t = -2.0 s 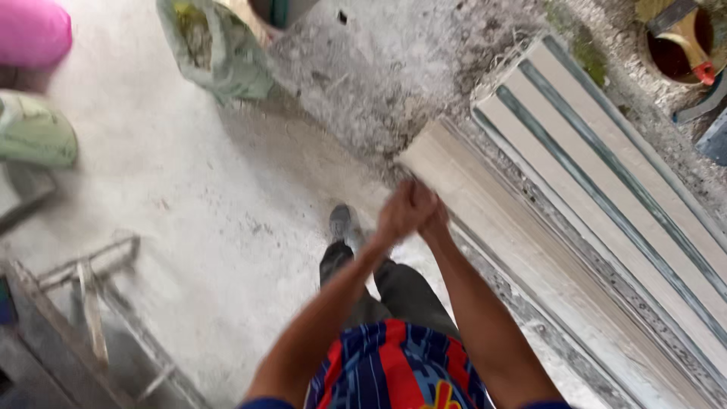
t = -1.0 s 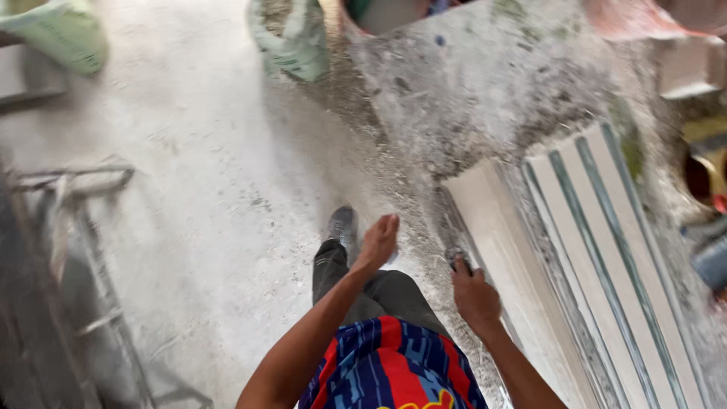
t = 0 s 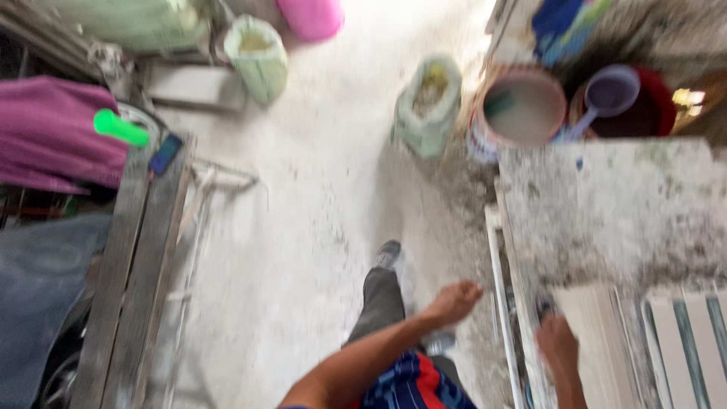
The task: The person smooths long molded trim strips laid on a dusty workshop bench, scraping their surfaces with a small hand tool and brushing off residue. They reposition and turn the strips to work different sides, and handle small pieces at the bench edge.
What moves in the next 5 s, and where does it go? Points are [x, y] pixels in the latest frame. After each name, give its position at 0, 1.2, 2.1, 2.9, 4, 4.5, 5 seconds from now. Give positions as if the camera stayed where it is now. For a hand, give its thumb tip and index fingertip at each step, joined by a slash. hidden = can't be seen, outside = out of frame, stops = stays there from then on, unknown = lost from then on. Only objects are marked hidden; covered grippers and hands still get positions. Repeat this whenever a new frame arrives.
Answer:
small metal hand scraper: [545, 311] [466, 381] [480, 380] outside outside outside outside
left hand: [483, 283]/[479, 284] [514, 313]/[525, 305] [486, 321]/[527, 344] [507, 368]/[539, 391] outside [511, 407]/outside outside
right hand: [543, 314]/[543, 326] [484, 378]/[486, 377] [488, 389]/[485, 388] outside outside outside outside

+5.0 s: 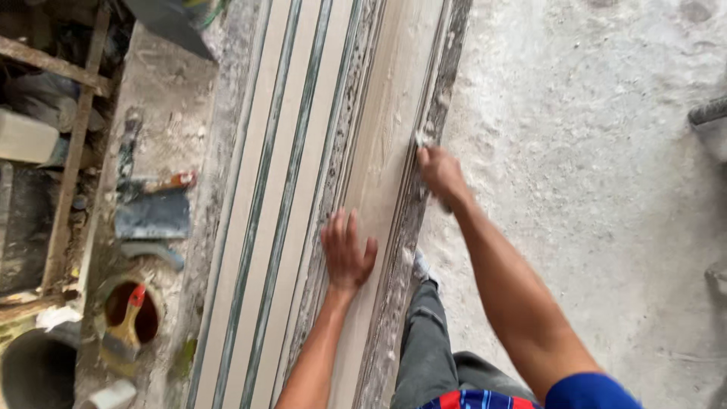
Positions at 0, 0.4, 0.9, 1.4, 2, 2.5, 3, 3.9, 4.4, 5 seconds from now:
small metal hand scraper: [425, 153] [418, 200] [430, 134] [449, 16] outside outside outside outside outside outside
left hand: [372, 238]/[352, 212] [395, 164]/[380, 137] [394, 165]/[379, 139] [385, 162]/[366, 137] [422, 21]/outside [420, 29]/[395, 5] [419, 33]/outside outside outside outside
right hand: [424, 154]/[419, 161] [418, 200]/[419, 190] [428, 133]/[431, 132] [445, 20]/[436, 37] outside outside outside outside outside outside

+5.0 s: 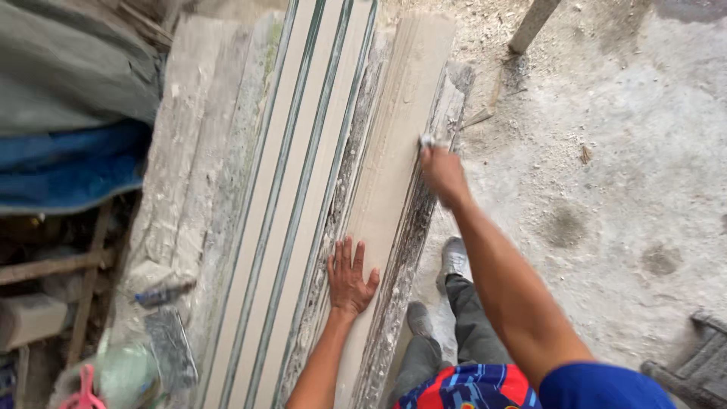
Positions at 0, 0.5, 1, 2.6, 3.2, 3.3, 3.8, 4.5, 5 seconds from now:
small metal hand scraper: [428, 148] [449, 130] [433, 225] [424, 144] [432, 149] [427, 161] [457, 161] [448, 138] [444, 108]
left hand: [376, 269]/[360, 241] [396, 216]/[375, 186] [393, 219]/[375, 191] [398, 193]/[378, 166] [394, 216]/[377, 187] stops
right hand: [428, 158]/[429, 167] [441, 134]/[442, 138] [448, 221]/[448, 229] [429, 135]/[419, 141] [439, 124]/[430, 132] [434, 138]/[423, 145] [461, 165]/[457, 164] [454, 129]/[446, 141] [442, 114]/[443, 120]

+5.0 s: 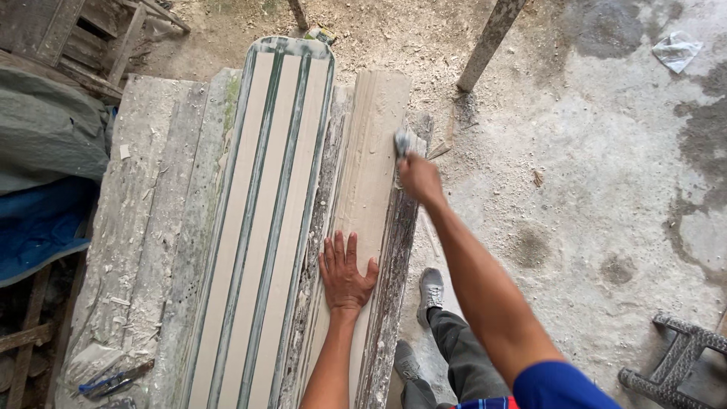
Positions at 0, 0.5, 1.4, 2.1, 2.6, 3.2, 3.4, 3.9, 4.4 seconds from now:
small metal hand scraper: [404, 152] [407, 134] [412, 102] [400, 182] [394, 176] [406, 144] [420, 112] [394, 195] [397, 189]
left hand: [372, 259]/[352, 232] [371, 262]/[350, 234] [368, 268]/[347, 240] [366, 242]/[339, 221] [375, 232]/[346, 204] [376, 233]/[347, 203] [375, 233]/[347, 204] [377, 229]/[349, 203] [377, 226]/[349, 201]
right hand: [404, 158]/[405, 162] [405, 150]/[403, 158] [408, 122]/[404, 134] [400, 189]/[406, 179] [393, 180]/[392, 188] [407, 141]/[404, 146] [410, 113]/[410, 124] [391, 198]/[396, 184] [394, 193]/[398, 185]

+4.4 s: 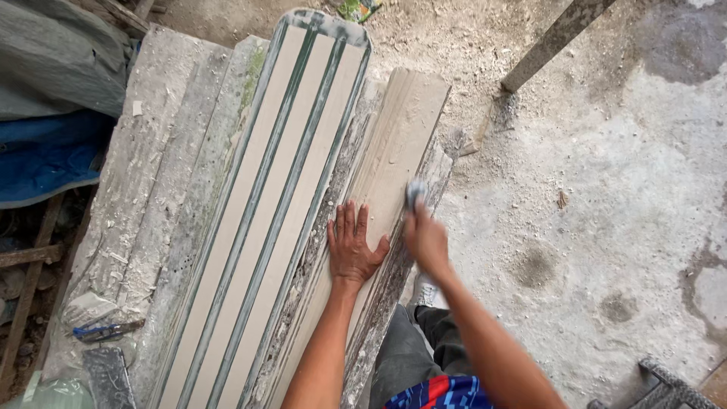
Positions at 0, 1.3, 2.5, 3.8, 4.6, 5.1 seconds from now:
small metal hand scraper: [415, 201] [484, 110] [403, 220] [405, 219] [411, 195] [445, 198]
left hand: [386, 236]/[362, 204] [388, 227]/[365, 192] [372, 215]/[367, 191] [371, 219]/[364, 197] [370, 222]/[362, 199] [369, 226]/[361, 201]
right hand: [411, 206]/[417, 196] [478, 109]/[484, 100] [400, 221]/[402, 214] [407, 208]/[397, 221] [396, 210]/[405, 207] [444, 189]/[440, 198]

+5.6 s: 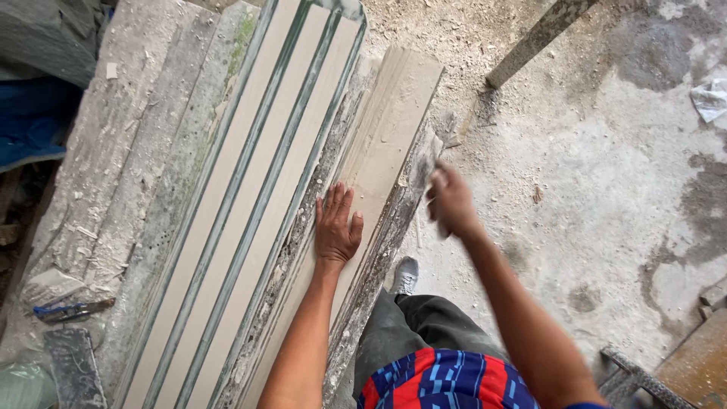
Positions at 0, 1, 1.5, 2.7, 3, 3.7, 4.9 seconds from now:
small metal hand scraper: [434, 176] [467, 77] [446, 98] [432, 101] [427, 95] [413, 94] [401, 106]
left hand: [357, 213]/[350, 189] [347, 226]/[340, 202] [345, 231]/[334, 210] [430, 125]/[369, 115] [425, 121]/[366, 112] [411, 103]/[365, 105] [408, 140]/[365, 112]
right hand: [436, 177]/[437, 162] [455, 82]/[450, 88] [438, 112]/[442, 110] [438, 96]/[429, 107] [438, 91]/[429, 98] [420, 91]/[412, 100] [395, 95]/[393, 107]

